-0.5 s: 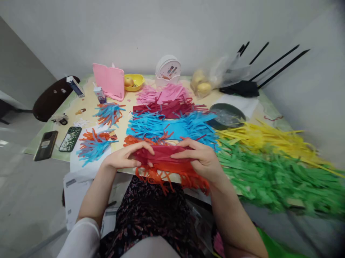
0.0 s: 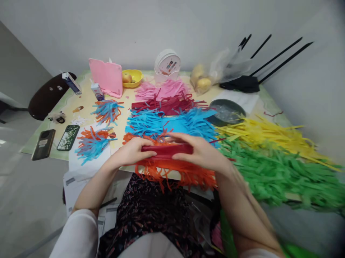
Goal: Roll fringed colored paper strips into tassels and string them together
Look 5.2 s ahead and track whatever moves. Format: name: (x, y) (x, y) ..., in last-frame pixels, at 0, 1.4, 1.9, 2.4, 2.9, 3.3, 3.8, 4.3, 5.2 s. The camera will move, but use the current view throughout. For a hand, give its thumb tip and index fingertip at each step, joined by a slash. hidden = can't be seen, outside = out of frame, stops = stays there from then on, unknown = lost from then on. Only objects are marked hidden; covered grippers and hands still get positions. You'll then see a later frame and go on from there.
dark red fringed paper strip: (166, 151) (163, 147) (164, 147) (163, 149) (163, 150) (160, 152) (156, 137) (166, 134) (160, 141)
left hand: (156, 153)/(150, 157) (153, 145)/(150, 146) (151, 147)/(156, 148) (154, 146)/(152, 146) (151, 151)/(155, 154) (157, 153)/(159, 154) (151, 144)/(156, 143) (166, 136)/(167, 135) (157, 131)/(157, 131)
right hand: (173, 155)/(167, 139) (173, 147)/(174, 148) (177, 146)/(172, 148) (173, 146)/(172, 146) (176, 149)/(171, 151) (172, 160)/(162, 155) (158, 151)/(157, 151) (166, 139)/(165, 134) (215, 103)/(212, 105)

